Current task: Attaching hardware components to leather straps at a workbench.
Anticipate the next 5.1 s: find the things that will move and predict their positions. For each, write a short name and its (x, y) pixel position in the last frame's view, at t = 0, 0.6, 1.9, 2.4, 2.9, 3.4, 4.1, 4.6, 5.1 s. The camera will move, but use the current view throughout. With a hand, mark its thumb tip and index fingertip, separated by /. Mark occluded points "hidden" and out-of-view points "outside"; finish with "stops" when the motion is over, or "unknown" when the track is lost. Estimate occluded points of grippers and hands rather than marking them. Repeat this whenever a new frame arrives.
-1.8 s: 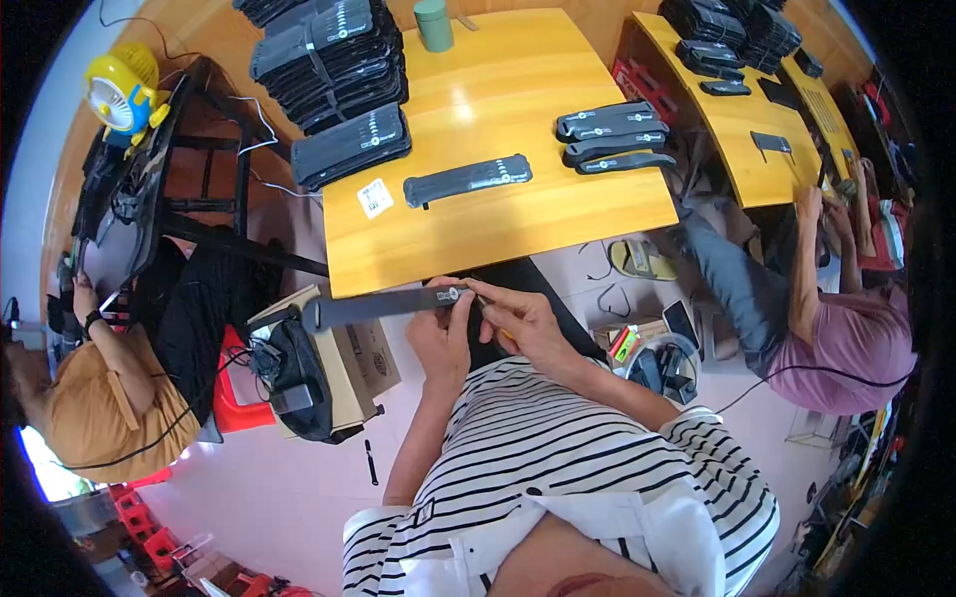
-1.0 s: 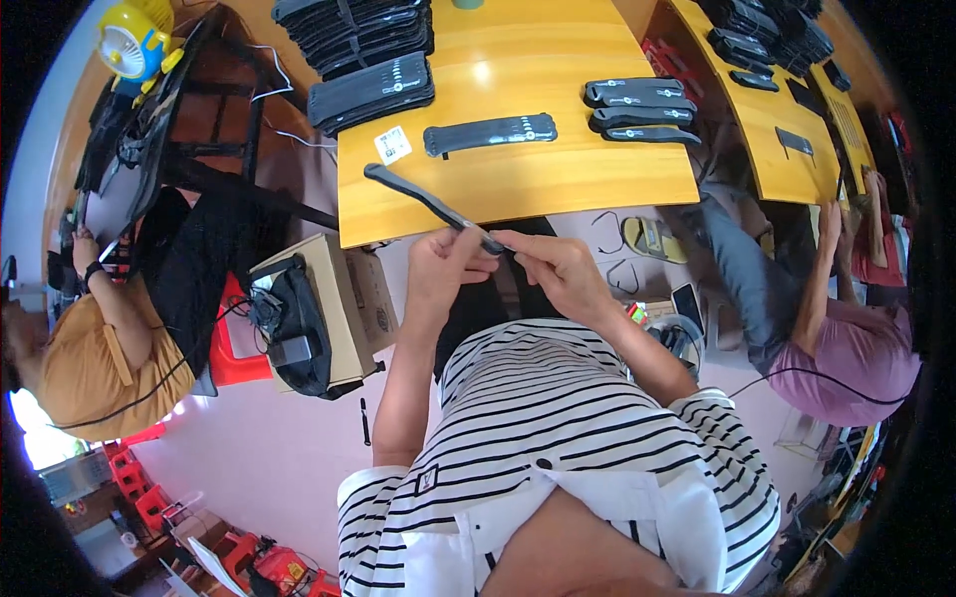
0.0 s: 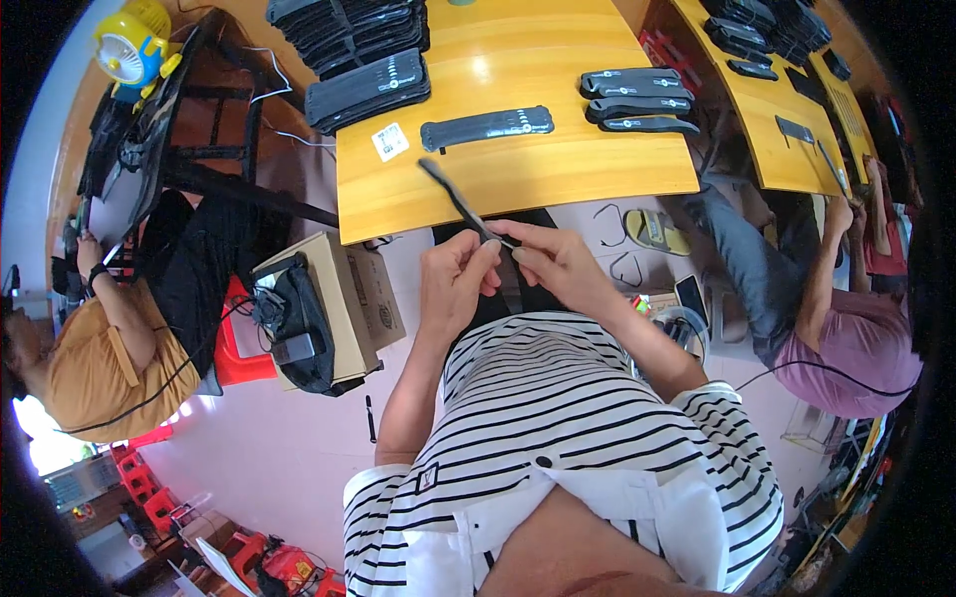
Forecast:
bunch of black straps with white logo: (457, 200) (461, 223) (485, 218) (506, 243) (505, 253) (511, 257) (321, 251) (373, 194) (373, 186)
black strap with white logo: hidden hidden hidden hidden hidden hidden (690, 216) (631, 220) (562, 229)
yellow-handled awl: (512, 248) (548, 282) (577, 236) (569, 244) (560, 251) (552, 259) (741, 204) (696, 219) (627, 233)
left hand: (493, 243)/(491, 266) (498, 255)/(493, 280) (500, 259)/(496, 287) (512, 286)/(496, 315) (519, 272)/(513, 301) (496, 248)/(496, 293) (275, 318)/(292, 347) (385, 235)/(408, 241) (487, 264)/(517, 313)
right hand: (515, 257)/(492, 224) (528, 264)/(496, 238) (557, 218)/(540, 216) (522, 290)/(536, 282) (524, 263)/(540, 281) (531, 230)/(547, 255) (756, 163)/(760, 188) (697, 180)/(708, 203) (611, 238)/(616, 238)

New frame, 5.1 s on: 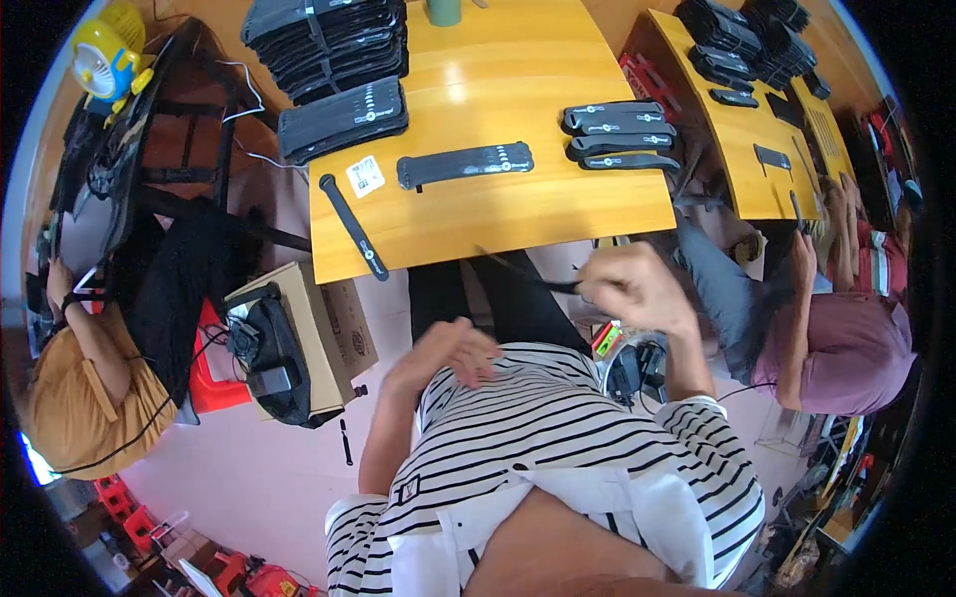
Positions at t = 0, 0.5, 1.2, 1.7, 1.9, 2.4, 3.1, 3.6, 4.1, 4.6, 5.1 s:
black strap with white logo: (541, 281) (452, 275) (470, 218) (467, 186) stops
yellow-handled awl: (605, 285) (571, 273) (573, 218) (558, 176) (554, 172) (555, 173) (550, 173) (550, 173) (546, 173) (543, 170) (545, 161)
left hand: (464, 311)/(493, 355) (461, 262)/(483, 257) (405, 223)/(413, 216) (404, 192)/(402, 191) (404, 193)/(401, 195) (406, 189)/(403, 192) (402, 190)/(400, 193) (404, 188)/(400, 192) (403, 185)/(400, 191) (402, 188)/(392, 190) (392, 183)/(386, 186)
right hand: (589, 291)/(594, 290) (541, 282)/(538, 271) (544, 207)/(543, 216) (531, 178)/(538, 185) (530, 175)/(540, 183) (532, 177)/(541, 183) (528, 175)/(537, 183) (527, 177)/(537, 184) (527, 174)/(535, 182) (526, 174)/(538, 181) (533, 165)/(538, 168)

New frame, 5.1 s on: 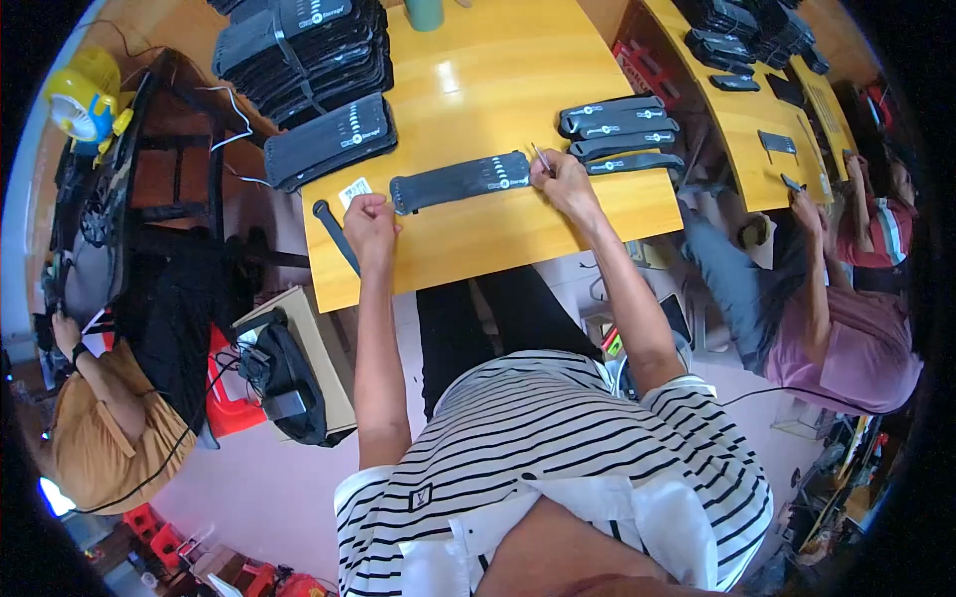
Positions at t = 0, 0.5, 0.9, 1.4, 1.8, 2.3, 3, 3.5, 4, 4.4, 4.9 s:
bunch of black straps with white logo: (342, 243) (342, 243) (342, 243) (340, 234) (351, 253) (406, 257) (344, 279) (325, 290) (334, 325) (399, 352) (353, 318)
yellow-handled awl: (547, 167) (485, 131) (488, 131) (521, 133) (506, 217) (482, 333) (461, 323) (443, 315) (448, 302) (463, 321) (465, 301)
left hand: (390, 202)/(384, 204) (482, 192)/(451, 152) (470, 191)/(437, 154) (385, 237)/(340, 223) (366, 268)/(348, 260) (439, 279)/(439, 269) (372, 285)/(385, 275) (384, 291)/(378, 278) (409, 292)/(394, 281) (437, 296)/(418, 281) (417, 286)/(406, 270)
right hand: (534, 172)/(539, 175) (477, 139)/(487, 131) (482, 137)/(490, 130) (526, 145)/(520, 127) (534, 296)/(527, 287) (450, 304)/(449, 291) (460, 312)/(431, 284) (449, 314)/(415, 286) (450, 300)/(424, 273) (454, 309)/(434, 274) (468, 298)/(448, 265)

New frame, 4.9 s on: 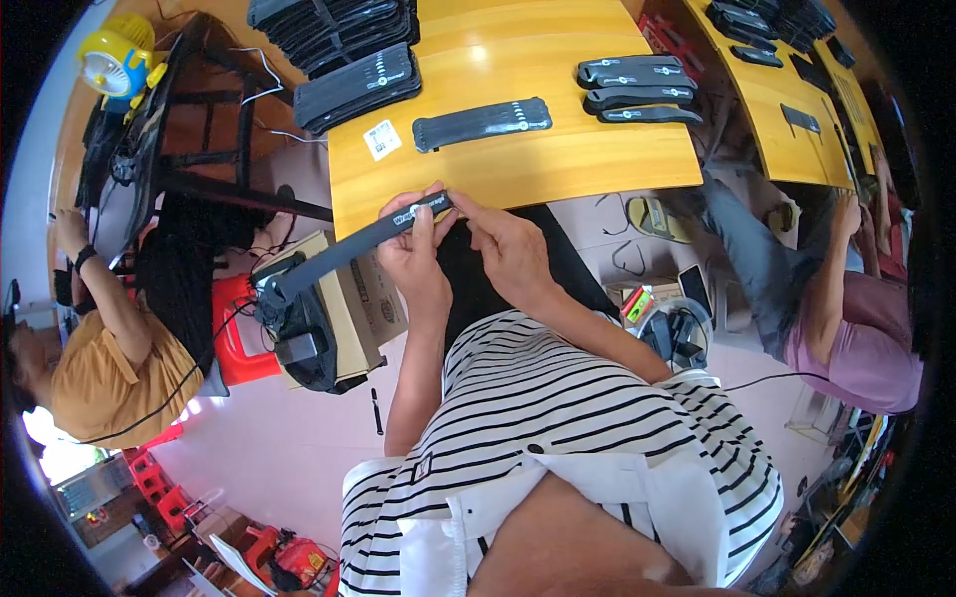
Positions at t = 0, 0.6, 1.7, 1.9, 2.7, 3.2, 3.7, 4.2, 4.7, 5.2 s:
bunch of black straps with white logo: (363, 240) (395, 258) (384, 254) (388, 262) (405, 195) (437, 208) (458, 184) (498, 214) (505, 266) (501, 253)
yellow-handled awl: (475, 230) (475, 221) (491, 226) (489, 226) (502, 231) (498, 238) (515, 258) (511, 283) (576, 242) (628, 209)
left hand: (426, 208)/(417, 194) (444, 199)/(441, 194) (460, 215)/(460, 214) (455, 210)/(452, 207) (461, 205)/(471, 214) (474, 231)/(476, 246) (466, 245)/(474, 256) (486, 285)/(487, 298) (501, 290)/(501, 307) (514, 270)/(517, 300)
right hand: (479, 228)/(459, 192) (476, 227)/(464, 189) (501, 231)/(471, 212) (498, 228)/(477, 199) (514, 229)/(490, 214) (505, 238)/(481, 224) (501, 247)/(477, 239) (504, 301)/(524, 280) (520, 284)/(541, 297) (522, 270)/(537, 285)

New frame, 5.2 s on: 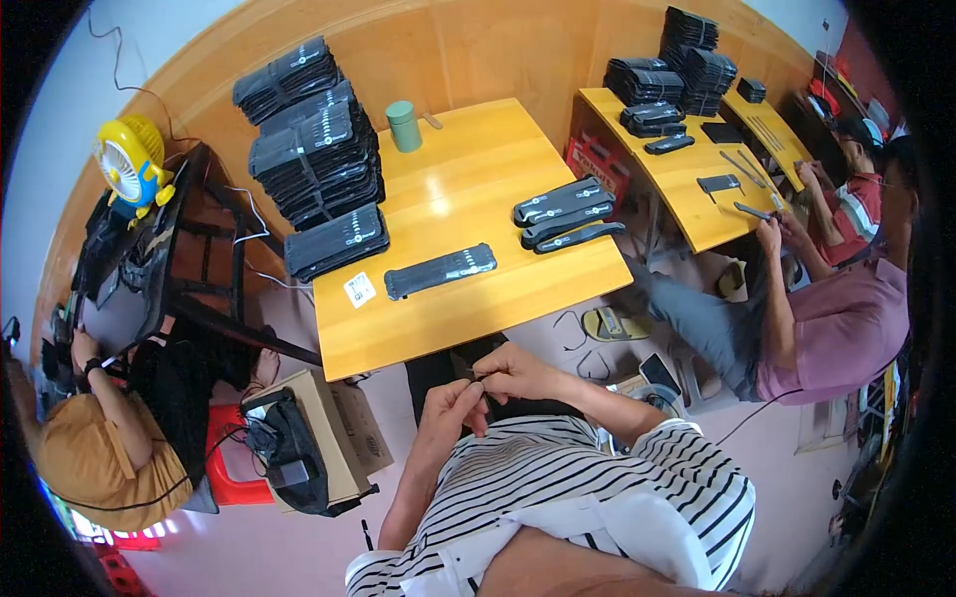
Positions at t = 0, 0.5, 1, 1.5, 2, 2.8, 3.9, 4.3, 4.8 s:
bunch of black straps with white logo: (465, 372) (457, 360) (310, 361) (343, 342) stops
black strap with white logo: hidden (558, 277) (620, 269) (561, 292) (446, 354) (458, 331) (446, 287) stops
yellow-handled awl: (564, 320) (596, 290) (648, 258) (617, 285) (541, 348) (550, 317) (511, 260) stops
left hand: (478, 385)/(484, 408) (398, 396)/(397, 419) (306, 420)/(319, 433) (365, 367)/(392, 372) (446, 342)/(473, 334) (412, 336)/(416, 329) (396, 297)/(393, 299) stops
right hand: (484, 384)/(499, 394) (603, 240)/(608, 254) (660, 221)/(666, 240) (607, 285)/(606, 294) (527, 356)/(508, 350) (523, 315)/(521, 313) (497, 267)/(504, 272) stops

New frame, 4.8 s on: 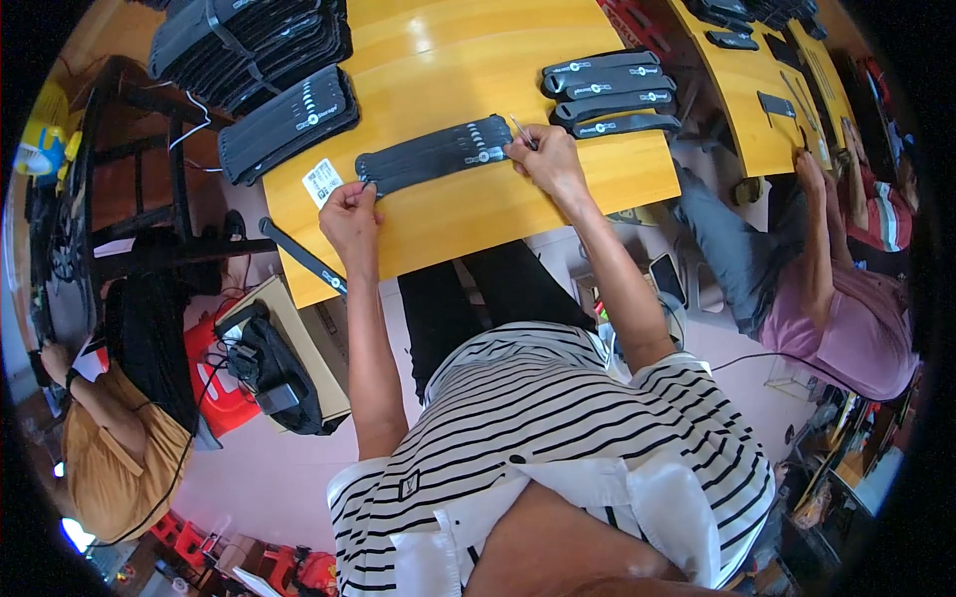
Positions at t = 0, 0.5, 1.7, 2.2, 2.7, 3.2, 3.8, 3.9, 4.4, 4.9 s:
bunch of black straps with white logo: (305, 257) (305, 257) (305, 257) (305, 257) (305, 257) (278, 234) (334, 260) (355, 270) (349, 272) (311, 288)
yellow-handled awl: (527, 142) (530, 142) (527, 136) (516, 103) (500, 100) (504, 92) (495, 288) (479, 297) (490, 297) (438, 309)
left hand: (371, 184)/(369, 188) (372, 182)/(369, 185) (372, 182)/(364, 188) (406, 158)/(382, 139) (461, 157)/(421, 119) (340, 218)/(286, 216) (358, 270)/(348, 265) (386, 275)/(369, 265) (398, 276)/(410, 260) (361, 288)/(370, 269)
right hand: (509, 146)/(519, 156) (514, 144)/(524, 154) (513, 140)/(524, 148) (506, 107)/(516, 106) (469, 100)/(481, 88) (490, 95)/(496, 83) (492, 287)/(492, 280) (464, 301)/(466, 288) (467, 253)/(451, 265) (443, 306)/(410, 282)

